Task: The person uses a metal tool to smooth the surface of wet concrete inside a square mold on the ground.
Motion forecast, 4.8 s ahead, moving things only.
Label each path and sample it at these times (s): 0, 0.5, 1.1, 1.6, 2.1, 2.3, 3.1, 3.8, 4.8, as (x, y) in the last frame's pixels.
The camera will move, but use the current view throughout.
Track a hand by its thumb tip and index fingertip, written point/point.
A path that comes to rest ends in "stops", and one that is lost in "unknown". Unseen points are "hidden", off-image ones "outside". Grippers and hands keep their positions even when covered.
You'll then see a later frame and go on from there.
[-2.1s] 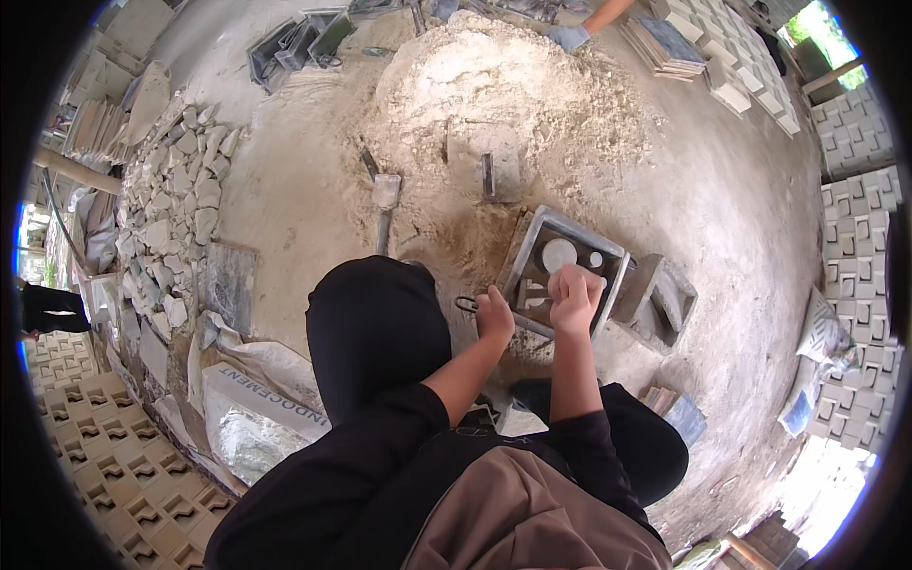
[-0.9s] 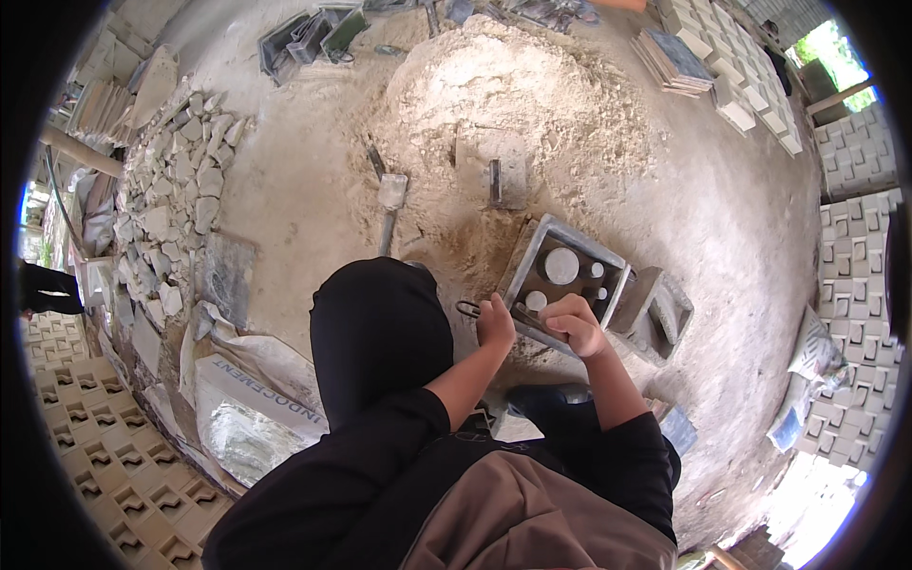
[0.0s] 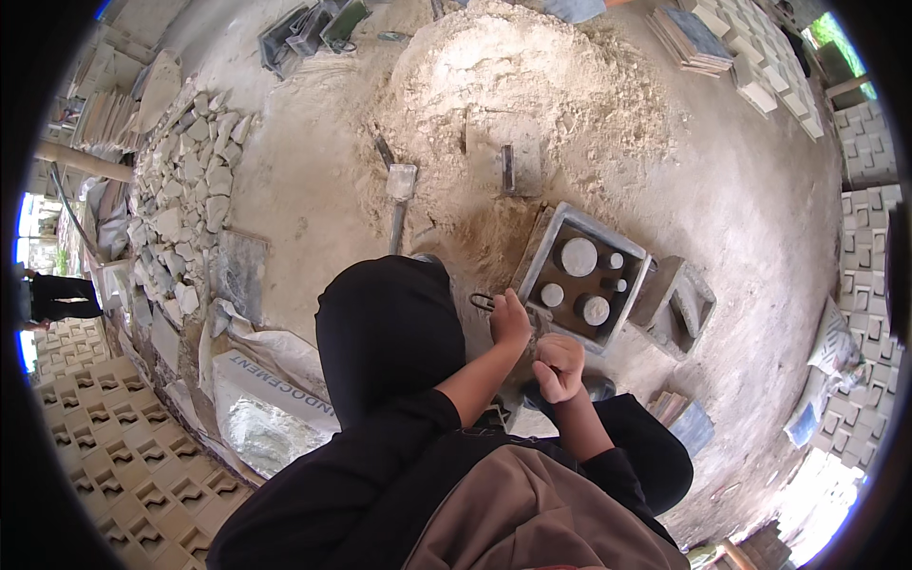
small metal tamping tool: (542, 331) (554, 336) (595, 338) (596, 325) (607, 316) (616, 318) (607, 307) (581, 263) (562, 261)
left hand: (510, 291)/(509, 301) (508, 297)/(506, 303) (507, 292)/(504, 299) (505, 296)/(500, 288) (501, 289)/(503, 295) (501, 289)/(503, 292) (507, 270)/(511, 279) (507, 270)/(500, 268) (511, 268)/(505, 272)
right hand: (535, 367)/(551, 368) (543, 371)/(559, 375) (637, 334)/(623, 357) (627, 330)/(614, 346) (628, 316)/(625, 326) (640, 321)/(635, 332) (631, 314)/(626, 327) (609, 275)/(616, 286) (575, 242)/(582, 267)

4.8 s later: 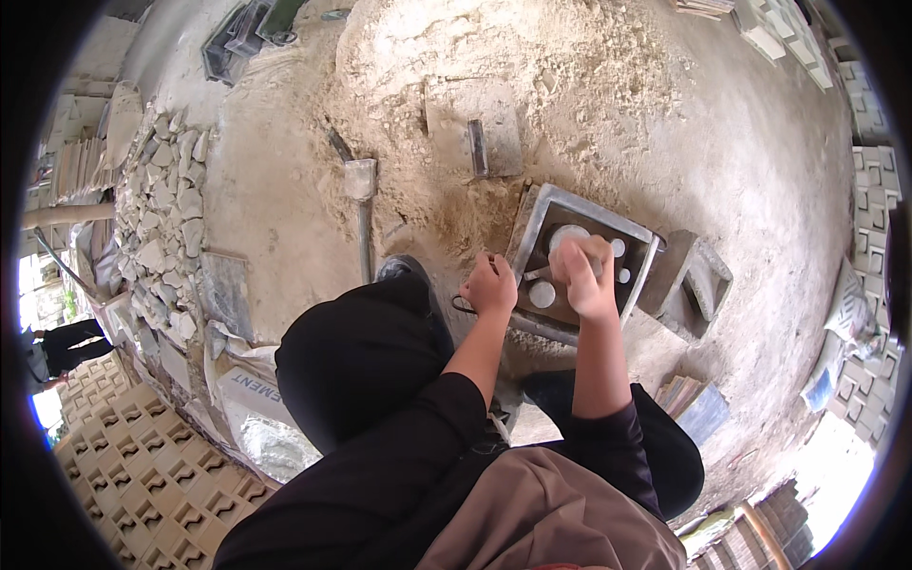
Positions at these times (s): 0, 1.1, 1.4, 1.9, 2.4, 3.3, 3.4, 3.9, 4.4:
small metal tamping tool: (546, 272) (503, 284) (514, 321) (523, 290) (545, 277) (584, 290) (594, 295) (594, 299) (607, 337)
left hand: (497, 259)/(492, 262) (500, 258)/(498, 256) (503, 259)/(503, 258) (497, 258)/(498, 256) (499, 258)/(499, 258) (494, 256)/(495, 257) (494, 256)/(495, 256) (495, 250)/(494, 248) (485, 250)/(483, 244)
right hand: (561, 249)/(573, 275) (507, 310)/(527, 304) (498, 346)/(515, 333) (529, 304)/(536, 301) (575, 259)/(578, 292) (660, 289)/(632, 308) (671, 294)/(643, 311) (629, 292)/(627, 315) (662, 323)/(641, 348)

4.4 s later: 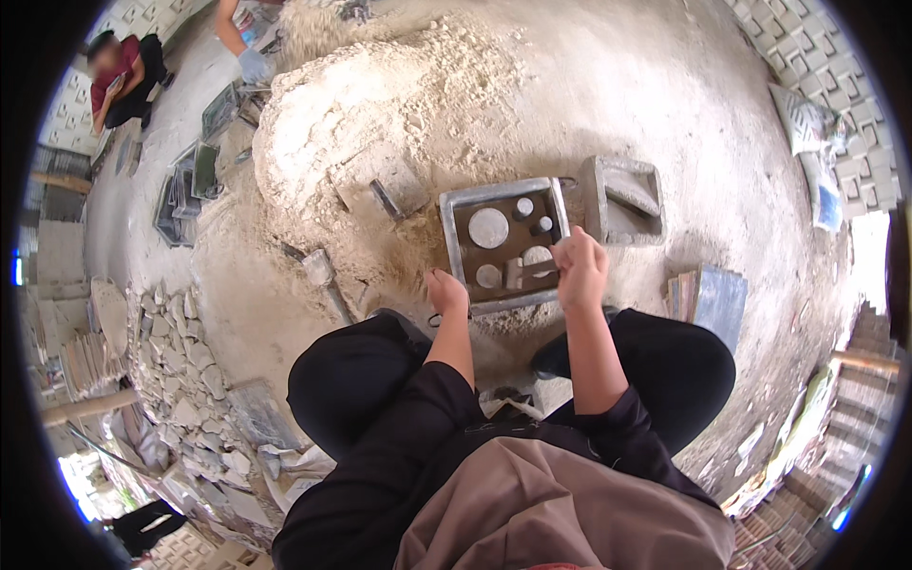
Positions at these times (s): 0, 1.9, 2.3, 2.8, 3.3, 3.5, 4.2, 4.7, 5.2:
small metal tamping tool: (540, 268) (487, 316) (483, 316) (489, 309) (488, 309) (494, 301) (528, 303) (533, 302) (542, 299)
right hand: (579, 229)/(575, 258) (488, 350)/(500, 366) (472, 353)/(484, 366) (494, 332)/(502, 349) (498, 334)/(503, 350) (510, 313)/(516, 337) (558, 301)/(555, 333) (569, 308)/(565, 338) (573, 309)/(569, 335)

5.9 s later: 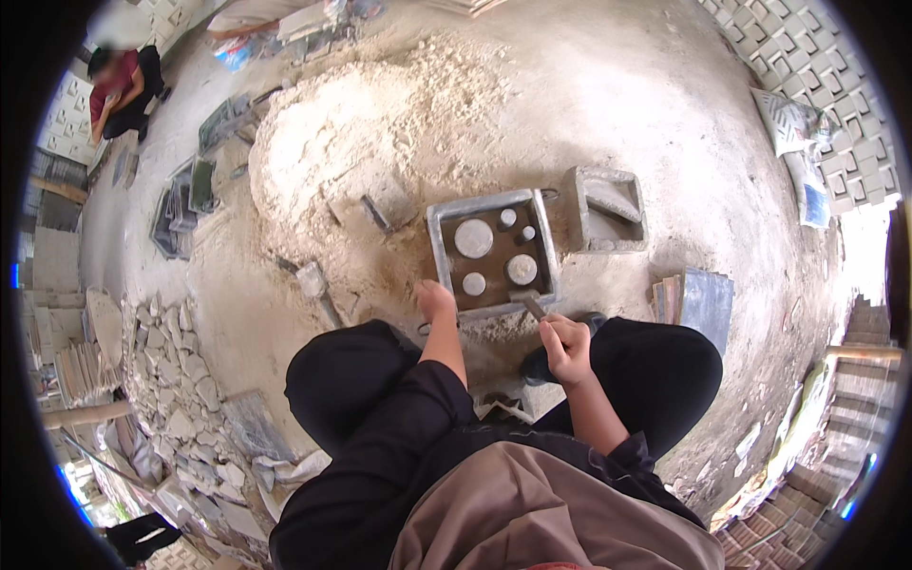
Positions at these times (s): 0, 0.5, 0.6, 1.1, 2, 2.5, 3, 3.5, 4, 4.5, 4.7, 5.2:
small metal tamping tool: (536, 311) (546, 313) (547, 314) (548, 321) (560, 308) (570, 296) (586, 288) (574, 289) (573, 282) (573, 288) stops
left hand: (432, 279)/(430, 281) (438, 275)/(432, 287) (434, 275)/(429, 287) (441, 280)/(438, 285) (447, 283)/(450, 291) (445, 282)/(445, 287) (443, 283)/(439, 284) (439, 284)/(434, 284) (443, 283)/(439, 284) stops
right hand: (549, 328)/(556, 348) (551, 332)/(558, 352) (546, 328)/(555, 349) (553, 333)/(557, 359) (583, 306)/(579, 325) (606, 282)/(602, 309) (620, 278)/(614, 300) (603, 279)/(601, 299) (594, 272)/(590, 291) (603, 270)/(595, 295) (603, 266)/(592, 291) (608, 266)/(595, 287)

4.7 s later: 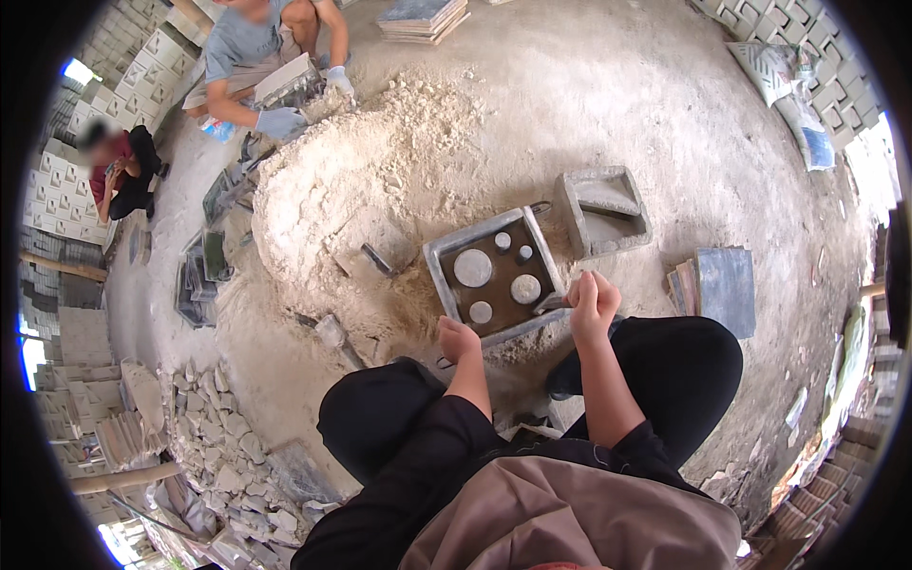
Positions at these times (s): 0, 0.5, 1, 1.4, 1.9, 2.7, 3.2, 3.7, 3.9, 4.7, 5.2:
small metal tamping tool: (559, 302) (562, 303) (562, 296) (559, 276) (567, 257) (535, 243) (516, 236) (504, 243) (513, 243) (487, 257) (473, 272)
left hand: (444, 315)/(444, 318) (444, 315)/(445, 319) (443, 316)/(445, 319) (441, 316)/(439, 318) (441, 320)/(437, 321) (441, 328)/(444, 334) (445, 326)/(451, 335) (448, 326)/(455, 334) (448, 328)/(456, 336) stops
right hand: (587, 271)/(581, 299) (594, 270)/(585, 294) (598, 261)/(584, 288) (600, 237)/(579, 271) (586, 238)/(560, 270) (579, 216)/(559, 259) (529, 193)/(540, 241) (524, 193)/(523, 238) (553, 192)/(554, 239) (485, 219)/(510, 249) (469, 249)/(499, 268)

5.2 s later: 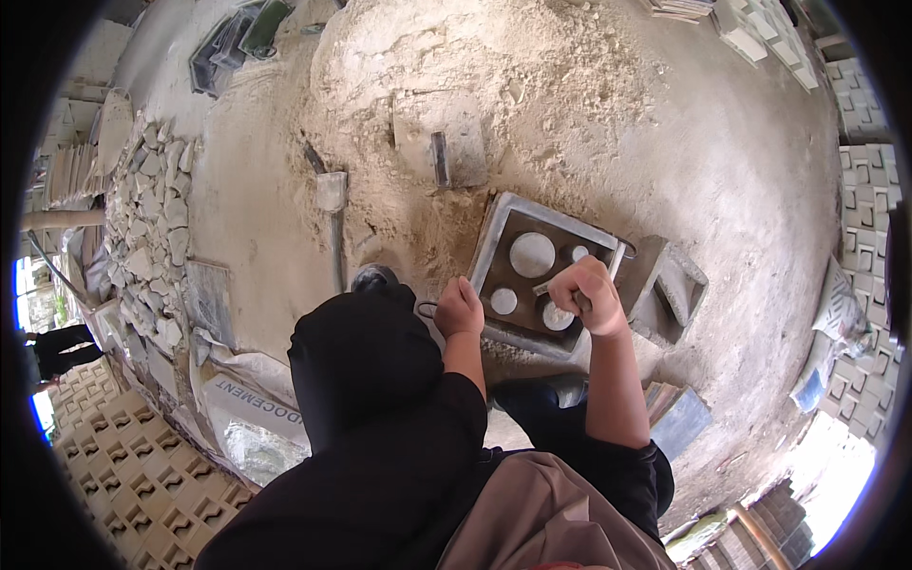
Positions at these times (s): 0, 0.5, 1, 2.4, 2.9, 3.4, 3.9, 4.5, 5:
small metal tamping tool: (553, 289) (550, 293) (534, 328) (529, 344) (536, 341) (544, 317) (575, 292) (595, 326) (592, 329)
right hand: (575, 271)/(577, 304) (560, 274)/(572, 306) (525, 311)/(549, 333) (508, 415)/(521, 409) (511, 411)/(518, 409) (549, 327)/(549, 345) (632, 261)/(603, 300) (662, 353)/(628, 376) (653, 362)/(620, 377)

